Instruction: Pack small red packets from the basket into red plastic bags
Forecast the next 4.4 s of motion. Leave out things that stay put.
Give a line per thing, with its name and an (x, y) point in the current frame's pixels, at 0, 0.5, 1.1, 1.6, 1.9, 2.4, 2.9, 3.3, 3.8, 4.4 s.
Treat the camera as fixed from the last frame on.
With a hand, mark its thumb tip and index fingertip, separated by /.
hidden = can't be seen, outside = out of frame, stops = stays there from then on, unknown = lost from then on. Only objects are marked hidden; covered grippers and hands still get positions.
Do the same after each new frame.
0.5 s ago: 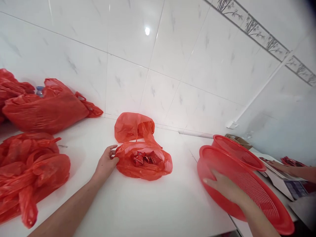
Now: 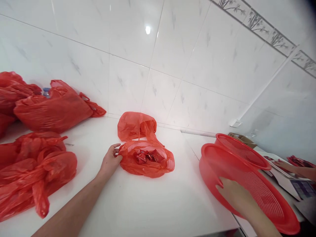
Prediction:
red plastic bag: (146, 159) (145, 159) (153, 153) (154, 148) (150, 144) (139, 153) (143, 151) (142, 163) (141, 169) (143, 170)
handful of small red packets: (149, 157) (149, 157) (149, 158) (149, 159) (149, 160) (145, 167) hidden hidden hidden hidden
red plastic mesh basket: (246, 186) (220, 160) stops
left hand: (122, 157)/(121, 145) (122, 155)/(122, 145) (122, 152)/(125, 144) (130, 124)/(122, 124) (128, 104)/(118, 108) (109, 152)/(100, 134) (129, 135)/(131, 133) (131, 145)/(131, 149) (140, 151)/(138, 151) (138, 147)/(142, 144)
right hand: (219, 186)/(218, 185) (172, 163)/(164, 161) (179, 131)/(176, 131) (186, 118)/(179, 120) (181, 115)/(175, 115) (169, 141)/(168, 138) (163, 132)/(161, 132) (158, 139)/(145, 145) (139, 149)/(137, 156) (147, 148)/(141, 155)

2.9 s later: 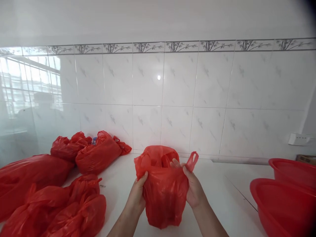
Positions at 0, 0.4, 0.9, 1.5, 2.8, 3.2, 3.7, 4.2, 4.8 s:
red plastic bag: (165, 194) (167, 212) (167, 221) (169, 223) (171, 225) (172, 220) (167, 205) (169, 219) (90, 180)
left hand: (149, 173)/(152, 171) (154, 186)/(154, 190) (163, 193)/(162, 193) (160, 189)/(165, 184) (164, 196)/(162, 200) (159, 194)/(158, 198) (144, 183)/(143, 186) (166, 208)/(163, 188) (87, 176)/(78, 170)
right hand: (183, 168)/(181, 168) (181, 176)/(168, 186) (161, 191)/(160, 201) (170, 189)/(165, 200) (170, 194)/(169, 187) (179, 185)/(177, 184) (193, 196)/(189, 190) (168, 199)/(166, 201) (172, 194)/(169, 196)

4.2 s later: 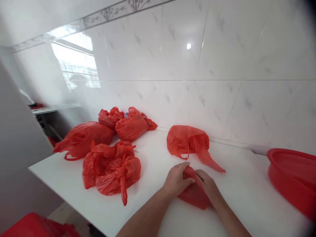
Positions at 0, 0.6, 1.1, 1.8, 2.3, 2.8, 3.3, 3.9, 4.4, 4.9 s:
red plastic bag: (195, 190) (129, 145) (115, 154) stops
red plastic bag: hidden hidden hidden hidden (204, 152) (206, 173) (195, 171) (192, 177) (192, 175) (200, 198)
left hand: (193, 181)/(190, 164) (126, 141)/(119, 135) (180, 168)/(180, 157) (189, 179)/(187, 167) (209, 170)/(216, 159) (204, 190)/(217, 198) (189, 185)/(192, 192) (190, 200)/(188, 203) (189, 200)/(187, 206) (181, 193)/(190, 196)
right hand: (195, 174)/(192, 175) (199, 171)/(195, 172) (211, 170)/(209, 164) unknown

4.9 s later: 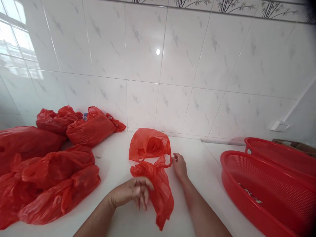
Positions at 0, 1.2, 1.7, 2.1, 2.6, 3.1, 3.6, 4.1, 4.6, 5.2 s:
red plastic bag: (158, 188) (163, 179) (157, 188) (160, 174) (158, 171) (161, 186) (167, 192) (163, 192) (162, 179) (161, 177)
small red and white packets: (250, 194) (250, 194) (250, 194) (250, 194) (250, 194) (250, 194) (250, 194) (250, 194) (250, 194) (259, 220)
red plastic mesh basket: (269, 192) (269, 192) (269, 192) (269, 192) (269, 192) (269, 192) (269, 192) (269, 192) (269, 192) (292, 209)
left hand: (140, 189)/(151, 189) (143, 180)/(147, 161) (140, 169)/(140, 173) (140, 169)/(138, 172) (149, 186)/(153, 184) (140, 193)/(146, 188) unknown
right hand: (172, 157)/(172, 155) (180, 161)/(179, 162) (175, 166)/(176, 157) (162, 178)/(161, 170) (166, 182)/(168, 177) (171, 176)/(168, 172) (176, 186)/(172, 177) (172, 189)/(169, 176) (194, 165)/(192, 157) outside/(249, 226)

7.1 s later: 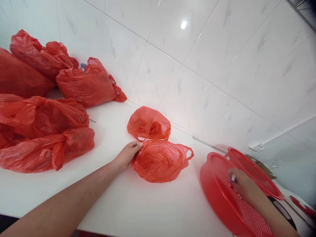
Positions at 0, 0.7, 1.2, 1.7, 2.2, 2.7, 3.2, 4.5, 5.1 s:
small red and white packets: (233, 182) (152, 163) (153, 164) (149, 163) stops
red plastic mesh basket: (239, 199) (239, 199) (239, 199) (239, 199) (239, 199) (239, 199) (251, 205) (278, 232) (279, 230)
left hand: (144, 143)/(140, 150) (143, 142)/(140, 148) (144, 143)/(141, 149) (142, 141)/(139, 146) (141, 140)/(139, 143) (139, 139)/(136, 142) (141, 141)/(138, 143) stops
right hand: (232, 177)/(232, 178) (165, 163)/(159, 157) (162, 173)/(158, 169) (179, 169)/(180, 160) (183, 165)/(192, 163) (182, 168)/(188, 160) (221, 217)/(216, 208) outside/(266, 236) (192, 197)/(195, 184)

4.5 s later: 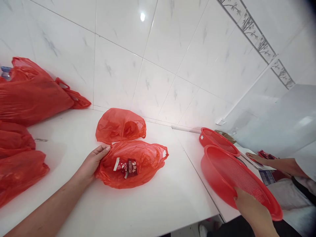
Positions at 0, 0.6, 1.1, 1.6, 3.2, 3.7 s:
red plastic bag: (130, 164) (132, 164) (132, 165) (139, 160) (123, 152) (137, 159)
right hand: (236, 195)/(232, 189) (176, 182)/(177, 170) (168, 150)/(173, 146) (166, 146)/(170, 143) unknown

